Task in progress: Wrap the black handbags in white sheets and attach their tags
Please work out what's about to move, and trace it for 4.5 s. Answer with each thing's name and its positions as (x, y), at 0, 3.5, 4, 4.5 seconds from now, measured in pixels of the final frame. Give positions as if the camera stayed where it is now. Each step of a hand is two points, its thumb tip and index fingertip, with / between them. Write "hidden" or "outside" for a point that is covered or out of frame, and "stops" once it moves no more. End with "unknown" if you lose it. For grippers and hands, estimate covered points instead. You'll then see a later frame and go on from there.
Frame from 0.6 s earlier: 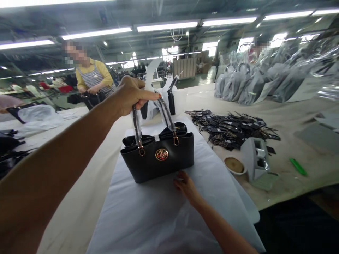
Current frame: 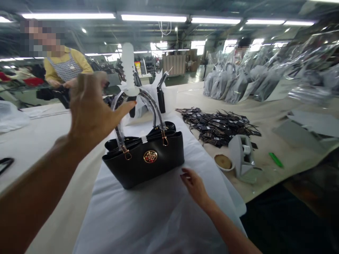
white wrapping sheet: (159, 198) (147, 128) stops
right hand: (182, 175)/(180, 170) (171, 122)/(169, 124) (169, 124)/(168, 124) (177, 119)/(177, 113)

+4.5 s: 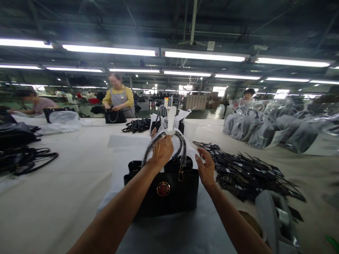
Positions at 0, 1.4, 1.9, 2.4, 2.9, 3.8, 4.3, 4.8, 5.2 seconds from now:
white wrapping sheet: (167, 155) (167, 168) (165, 166) (164, 164) (164, 177) outside outside outside (145, 232)
left hand: (168, 139)/(171, 137) (167, 199)/(173, 191) (163, 189)/(165, 186) (165, 190)/(165, 191) (165, 191)/(169, 188) (166, 189)/(169, 186) (166, 188)/(170, 184) (166, 187)/(168, 187) (169, 173)/(166, 174)
right hand: (196, 156)/(197, 150) (166, 189)/(160, 189) (164, 194)/(164, 197) (170, 169)/(165, 157) (199, 191)/(197, 184) (242, 232)/(246, 235) outside outside (168, 194)/(172, 189)

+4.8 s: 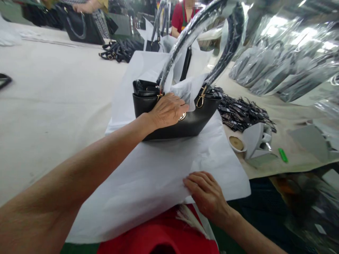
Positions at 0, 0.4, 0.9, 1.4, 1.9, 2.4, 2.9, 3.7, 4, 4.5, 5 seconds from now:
white wrapping sheet: (164, 166) (169, 141) (180, 116) (174, 114) (177, 113) (180, 105) (178, 108) (178, 109) (177, 108) (178, 110) (181, 108)
strip of clear tape: hidden hidden hidden hidden hidden hidden hidden hidden (270, 149) (265, 159) (260, 171)
left hand: (184, 109)/(183, 112) (195, 89)/(188, 92) (193, 77)/(190, 87) (183, 125)/(189, 108) (183, 117)/(177, 112) (176, 117)/(183, 111) (176, 124)/(178, 121) (172, 123)/(182, 119) stops
right hand: (194, 187)/(183, 181) (198, 107)/(199, 106) (193, 85)/(193, 73) (195, 81)/(196, 82) (191, 114)/(183, 114) (186, 118)/(178, 118) (189, 125)/(179, 121) (273, 142)/(269, 146) (269, 146)/(270, 151) unknown

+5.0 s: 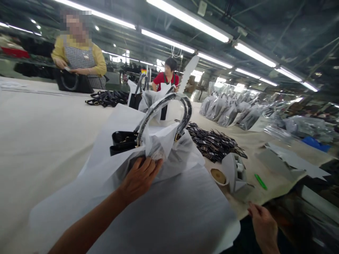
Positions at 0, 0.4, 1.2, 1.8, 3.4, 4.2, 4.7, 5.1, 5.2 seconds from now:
strip of clear tape: (245, 205) (166, 173) (158, 154) (158, 156) (158, 156) hidden hidden hidden hidden
left hand: (152, 169)/(162, 160) (154, 171)/(161, 160) (153, 172)/(156, 164) (151, 173)/(156, 164) (151, 174)/(157, 164) (150, 175)/(153, 166) stops
right hand: (245, 198)/(247, 203) (173, 173)/(173, 177) (158, 152)/(163, 167) (174, 170)/(178, 177) unknown

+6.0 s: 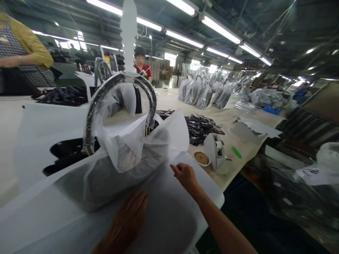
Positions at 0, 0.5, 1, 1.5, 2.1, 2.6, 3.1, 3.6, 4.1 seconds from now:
black hang tag with cord: hidden (192, 141) (196, 144) (201, 149) (158, 208) (151, 217) (150, 220) (150, 221) (151, 223)
right hand: (171, 165)/(173, 173) (193, 143)/(193, 139) (190, 143)/(190, 139) (203, 155)/(206, 146) (169, 219)/(166, 198) (164, 228)/(160, 207) (164, 229)/(159, 210) (163, 231)/(160, 211) (161, 234)/(159, 210)

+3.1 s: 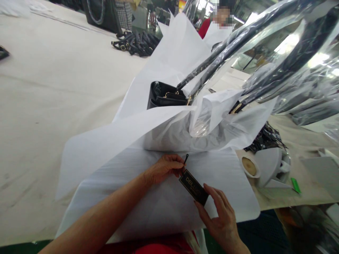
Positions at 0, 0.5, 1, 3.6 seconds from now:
black hang tag with cord: (193, 187) (193, 187) (192, 189) (201, 173)
left hand: (185, 167)/(184, 167) (185, 167)/(184, 168) (183, 171)/(184, 167) (192, 169)/(197, 167)
right hand: (200, 201)/(204, 185) (199, 201)/(204, 186) (196, 202)/(202, 185) (201, 180)/(200, 163)

